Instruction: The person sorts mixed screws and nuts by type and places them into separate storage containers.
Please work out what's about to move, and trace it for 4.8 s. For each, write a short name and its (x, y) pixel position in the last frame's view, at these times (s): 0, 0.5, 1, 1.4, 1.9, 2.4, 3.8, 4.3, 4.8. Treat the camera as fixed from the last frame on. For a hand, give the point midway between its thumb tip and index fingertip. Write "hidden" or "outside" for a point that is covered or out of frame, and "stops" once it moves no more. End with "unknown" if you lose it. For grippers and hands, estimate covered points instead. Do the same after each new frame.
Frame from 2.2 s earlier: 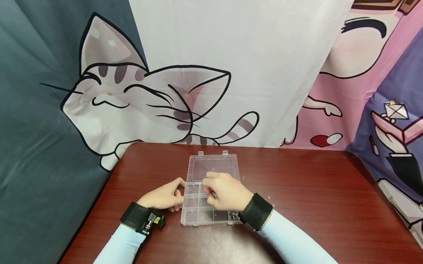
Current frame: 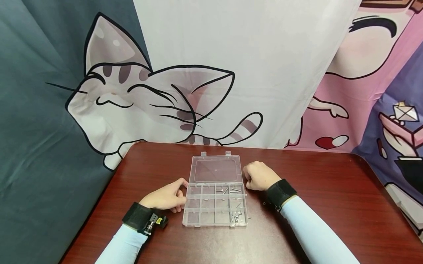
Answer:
small silver screw: (247, 180) (244, 177) (207, 192) (198, 196) hidden hidden hidden hidden hidden
small silver screw: hidden hidden hidden hidden hidden hidden (249, 186) (226, 190) (208, 192)
right hand: (246, 181) (241, 179) (209, 193) (198, 196) (197, 193) (231, 180) (248, 186) (225, 189) (207, 192)

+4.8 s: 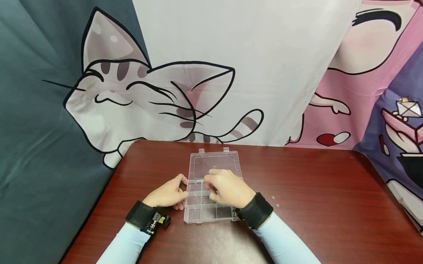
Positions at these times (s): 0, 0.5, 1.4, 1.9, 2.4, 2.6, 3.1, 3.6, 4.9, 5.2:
small silver screw: (250, 216) (250, 216) (250, 216) (250, 216) (250, 215) (250, 215) (246, 208) (215, 194) hidden hidden
right hand: (208, 190) (201, 192) (223, 187) (243, 208) (247, 218) (250, 218) (245, 209) (213, 195) (206, 198) (224, 199)

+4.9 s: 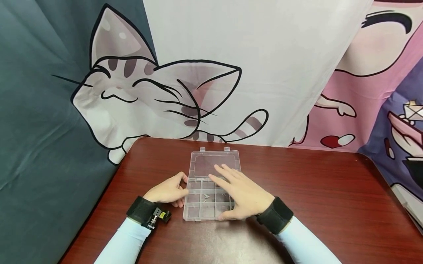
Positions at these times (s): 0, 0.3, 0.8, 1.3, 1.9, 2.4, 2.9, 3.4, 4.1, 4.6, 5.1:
small silver screw: (250, 204) (250, 204) (250, 204) (250, 203) (252, 204) (241, 198) (209, 191) (204, 192) hidden hidden hidden
right hand: (209, 196) (228, 198) (243, 201) (246, 206) (252, 206) (240, 198) (209, 193) (202, 191) (217, 191) (262, 198) (270, 200)

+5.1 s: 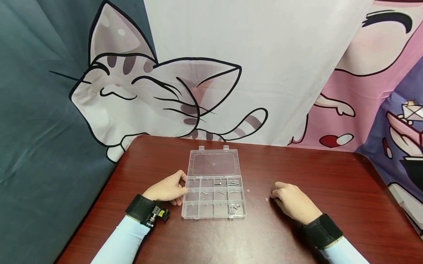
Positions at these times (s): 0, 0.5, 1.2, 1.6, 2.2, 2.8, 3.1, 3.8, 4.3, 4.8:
small silver nut: (273, 197) (270, 193) (226, 183) (194, 190) (195, 194) (196, 198) stops
small silver nut: (279, 204) (279, 204) (279, 204) (279, 204) (279, 204) hidden hidden (276, 205) (245, 199) (199, 192)
right hand: (268, 199) (268, 195) (226, 185) (194, 189) (184, 199) (245, 197) (267, 206) (274, 209) (244, 201) (200, 194)

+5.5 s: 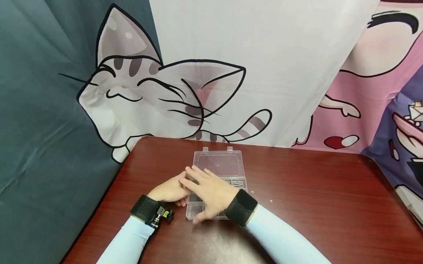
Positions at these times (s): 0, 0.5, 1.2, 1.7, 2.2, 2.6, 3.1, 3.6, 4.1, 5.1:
small silver nut: (271, 201) (271, 201) (271, 201) (270, 201) (262, 197) (231, 189) (197, 190) (197, 194) stops
right hand: (182, 198) (211, 193) (260, 199) (268, 205) (261, 201) (231, 191) (198, 191) (184, 197) (211, 192) (246, 196)

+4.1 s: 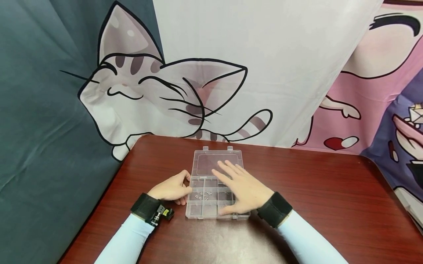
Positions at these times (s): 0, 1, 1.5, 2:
small silver nut: hidden hidden (252, 193) (245, 187)
right hand: (211, 191) (246, 195) (250, 198) (246, 192)

